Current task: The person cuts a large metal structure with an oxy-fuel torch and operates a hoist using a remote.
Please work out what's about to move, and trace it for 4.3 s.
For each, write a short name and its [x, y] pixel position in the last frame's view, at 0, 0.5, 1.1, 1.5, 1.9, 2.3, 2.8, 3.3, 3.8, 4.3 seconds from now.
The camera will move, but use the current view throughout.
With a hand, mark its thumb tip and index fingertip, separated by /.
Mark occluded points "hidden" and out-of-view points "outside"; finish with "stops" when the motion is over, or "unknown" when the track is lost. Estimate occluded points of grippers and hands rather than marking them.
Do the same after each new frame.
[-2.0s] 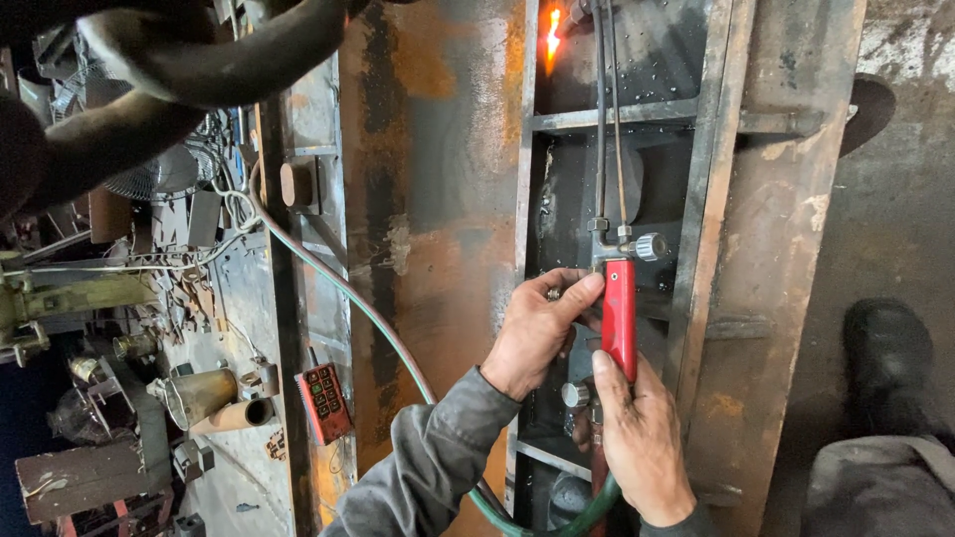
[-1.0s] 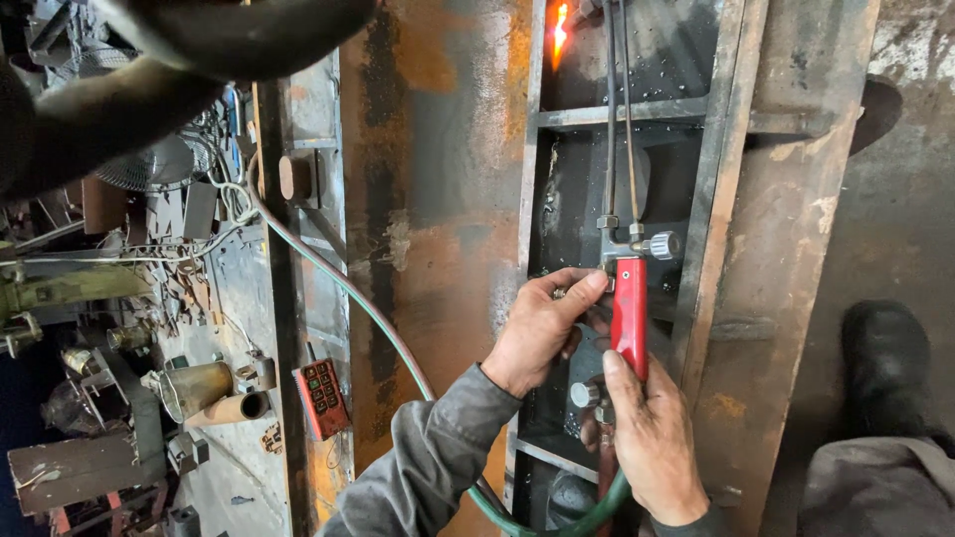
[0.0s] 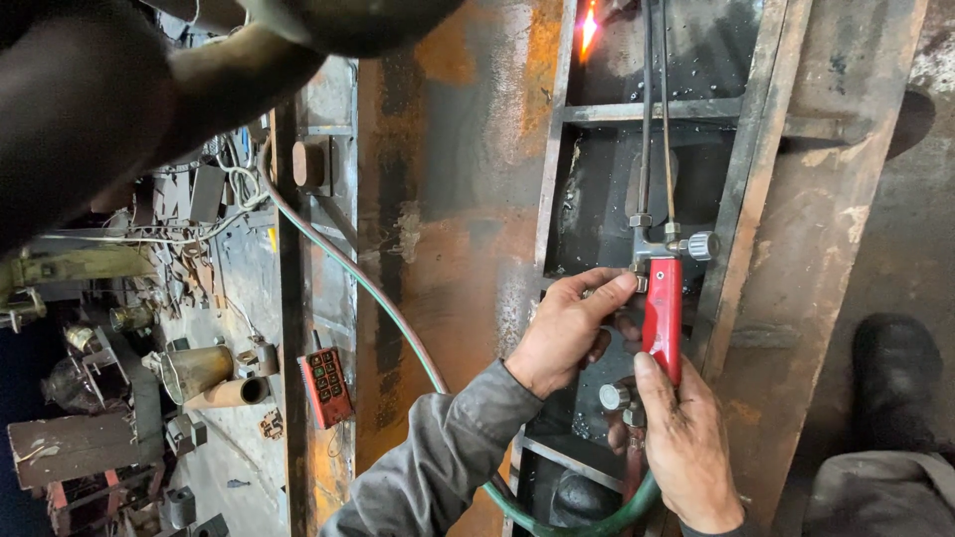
left hand: [628, 279]/[644, 282] [627, 278]/[643, 284] [625, 280]/[642, 283] [626, 280]/[642, 281] [626, 279]/[644, 281] [626, 280]/[644, 282] [628, 278]/[646, 283] [636, 377]/[618, 340] [631, 421]/[620, 380] [630, 421]/[622, 380]
right hand: [646, 361]/[628, 347] [640, 361]/[624, 343] [636, 356]/[627, 368] [636, 355]/[628, 361] [640, 355]/[630, 359] [641, 355]/[629, 354] [642, 353]/[628, 343] [646, 364]/[636, 366] [648, 360]/[640, 363] [647, 360]/[642, 356]

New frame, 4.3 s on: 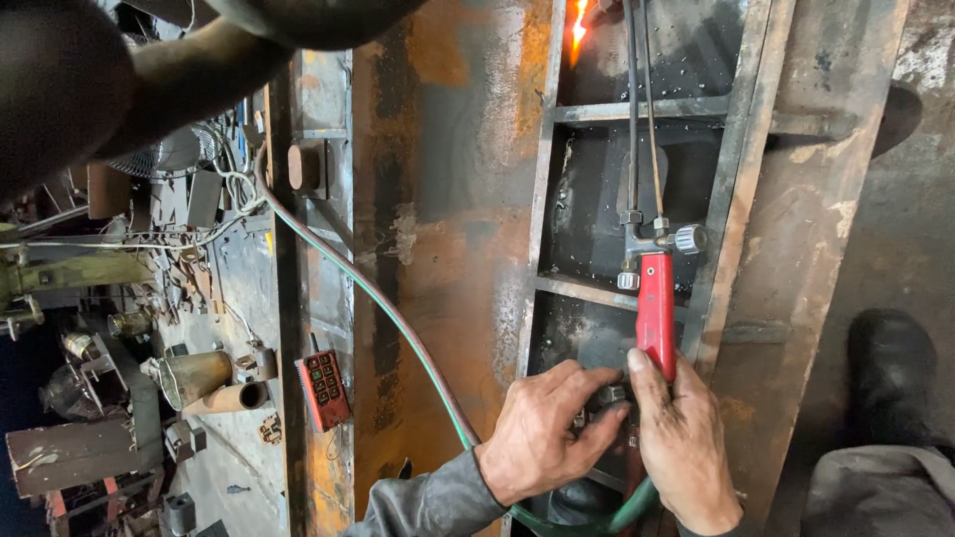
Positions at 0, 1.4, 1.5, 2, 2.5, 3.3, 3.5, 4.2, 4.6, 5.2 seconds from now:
left hand: [620, 415]/[612, 375] [622, 415]/[607, 377] [623, 414]/[607, 376] [620, 415]/[604, 376] [614, 308]/[606, 303] [715, 271]/[700, 207] [706, 270]/[696, 211] [702, 267]/[687, 224] [702, 265]/[696, 218] [698, 265]/[692, 218]
right hand: [637, 356]/[634, 352] [639, 356]/[631, 359] [638, 355]/[631, 355] [636, 357]/[629, 362] [630, 358]/[620, 362] [627, 352]/[617, 357] [630, 356]/[620, 361] [624, 354]/[617, 352] [620, 349]/[612, 357] [620, 350]/[611, 359]

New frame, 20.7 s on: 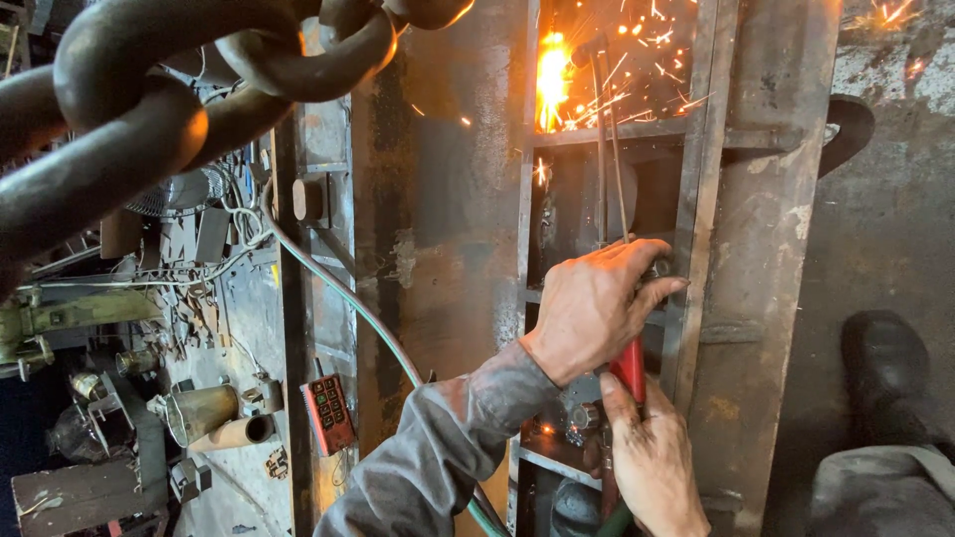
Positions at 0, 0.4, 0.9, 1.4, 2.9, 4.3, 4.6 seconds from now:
left hand: [679, 286]/[662, 252] [680, 286]/[663, 252] [680, 291]/[662, 255] [685, 286]/[664, 251] [683, 282]/[666, 243] [671, 276]/[665, 234] [673, 275]/[666, 233]
right hand: [607, 373]/[610, 370] [608, 377]/[609, 372] [607, 376]/[612, 373] [607, 369]/[599, 368] [609, 364]/[597, 366] [604, 359]/[593, 356] [600, 363]/[592, 360]

